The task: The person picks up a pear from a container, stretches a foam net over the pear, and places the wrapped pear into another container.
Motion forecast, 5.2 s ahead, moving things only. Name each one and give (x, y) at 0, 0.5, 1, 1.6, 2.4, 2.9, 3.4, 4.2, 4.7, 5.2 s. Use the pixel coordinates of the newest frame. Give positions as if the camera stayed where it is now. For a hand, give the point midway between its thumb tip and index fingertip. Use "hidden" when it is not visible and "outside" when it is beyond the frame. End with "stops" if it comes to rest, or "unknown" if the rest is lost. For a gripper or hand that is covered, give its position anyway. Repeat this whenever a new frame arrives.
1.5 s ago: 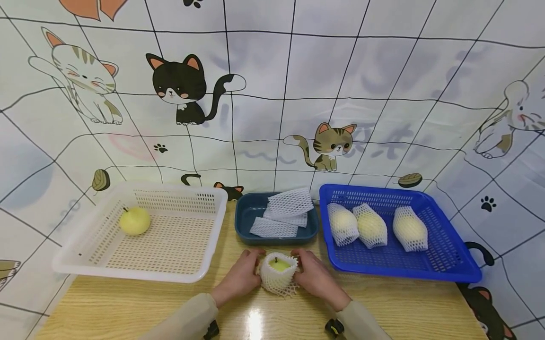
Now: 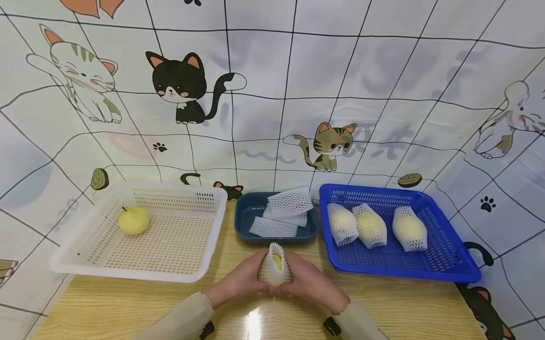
yellow pear: (275, 269) (274, 269) (271, 251) (270, 251) (270, 245) (278, 255) (281, 254) (285, 252) (283, 249) (286, 247)
white foam net: (275, 268) (274, 265) (271, 248) (269, 247) (270, 243) (279, 253) (282, 252) (286, 250) stops
left hand: (278, 269) (276, 267) (267, 249) (271, 242) (274, 244) (283, 249) (285, 259) (284, 257) (278, 255) (276, 260)
right hand: (276, 271) (277, 266) (290, 256) (283, 255) (289, 258) (295, 238) (286, 245) (295, 238) stops

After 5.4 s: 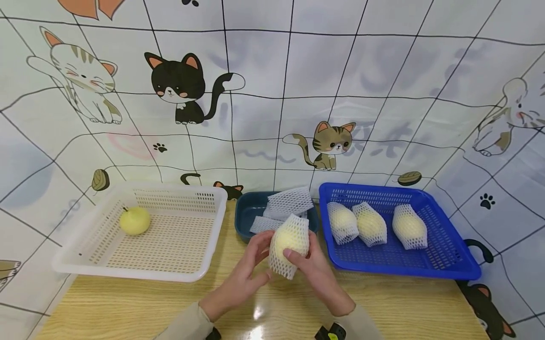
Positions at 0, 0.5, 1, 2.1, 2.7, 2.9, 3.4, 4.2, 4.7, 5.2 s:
yellow pear: (289, 246) (285, 252) (303, 257) (407, 233) (409, 233) (405, 238) (399, 247) stops
white foam net: (289, 246) (285, 252) (304, 257) (406, 233) (409, 233) (404, 238) (397, 245) stops
left hand: (277, 252) (277, 243) (293, 249) (343, 281) (346, 287) (345, 287) unknown
right hand: (295, 238) (289, 245) (303, 251) (415, 225) (413, 228) (413, 230) (404, 247) (401, 228) (381, 232) (366, 234)

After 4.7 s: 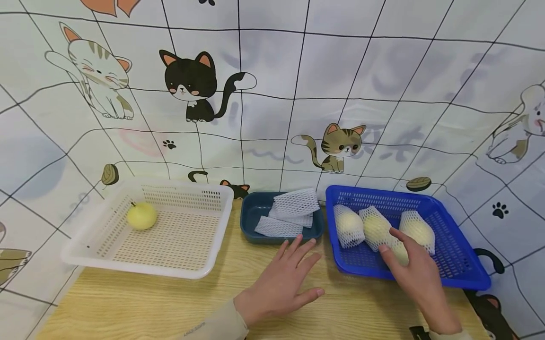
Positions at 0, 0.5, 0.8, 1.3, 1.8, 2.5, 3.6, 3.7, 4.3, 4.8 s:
yellow pear: (142, 215) (142, 215) (142, 215) (142, 215) (142, 215) (142, 215) (143, 217) (143, 217) (153, 216) (156, 217)
left hand: (325, 272) (283, 244) (250, 235) (192, 212) (147, 196) (128, 186) (147, 202) (147, 206) (159, 211) (166, 212)
right hand: (389, 237) (373, 238) (362, 240) (318, 248) (248, 268) (212, 271) stops

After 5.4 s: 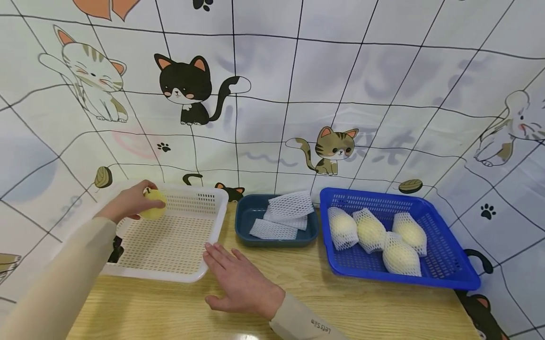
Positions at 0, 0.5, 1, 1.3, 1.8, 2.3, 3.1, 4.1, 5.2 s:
yellow pear: (152, 205) (179, 196) (213, 204) (231, 214) (257, 243) (265, 262) (270, 279) stops
white foam net: (291, 205) (291, 205) (291, 205) (291, 205) (291, 205) (291, 205) (291, 205) (291, 205) (281, 208)
left hand: (163, 197) (191, 190) (222, 200) (238, 213) (266, 241) (271, 261) (276, 278) (257, 251) (259, 251)
right hand: (207, 276) (225, 270) (278, 239) (291, 235) (298, 239) (288, 254) (282, 271) (281, 216) (293, 206)

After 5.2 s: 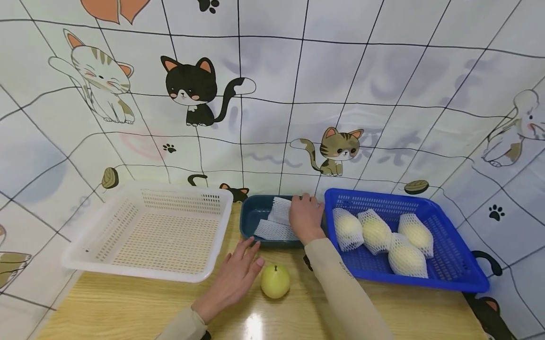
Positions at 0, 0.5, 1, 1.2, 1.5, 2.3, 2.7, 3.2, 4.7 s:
white foam net: (285, 209) (282, 206) (284, 221) (287, 233) (290, 241) (292, 252) (296, 259) (295, 271) (289, 276)
left hand: (264, 252) (267, 252) (264, 234) (266, 232) (275, 238) (278, 246) (278, 255) (282, 264) (272, 254)
right hand: (297, 206) (293, 205) (296, 223) (296, 234) (299, 242) (298, 254) (321, 251) (299, 253) (296, 253)

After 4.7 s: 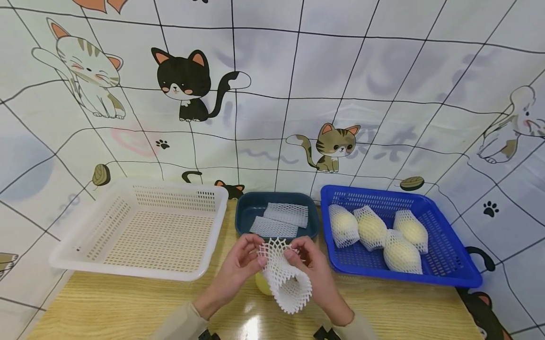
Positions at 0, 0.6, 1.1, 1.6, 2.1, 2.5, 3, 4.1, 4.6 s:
yellow pear: (264, 282) (264, 282) (264, 282) (264, 282) (264, 282) (264, 282) (264, 282) (264, 282) (276, 278)
white foam net: (284, 275) (275, 268) (272, 272) (272, 273) (273, 275) (273, 276) stops
left hand: (268, 252) (265, 250) (260, 254) (261, 255) (260, 259) (259, 263) (255, 267) (258, 268) (267, 269)
right hand: (292, 251) (285, 257) (284, 255) (287, 255) (288, 256) (288, 260) (291, 266) (291, 269) (289, 270)

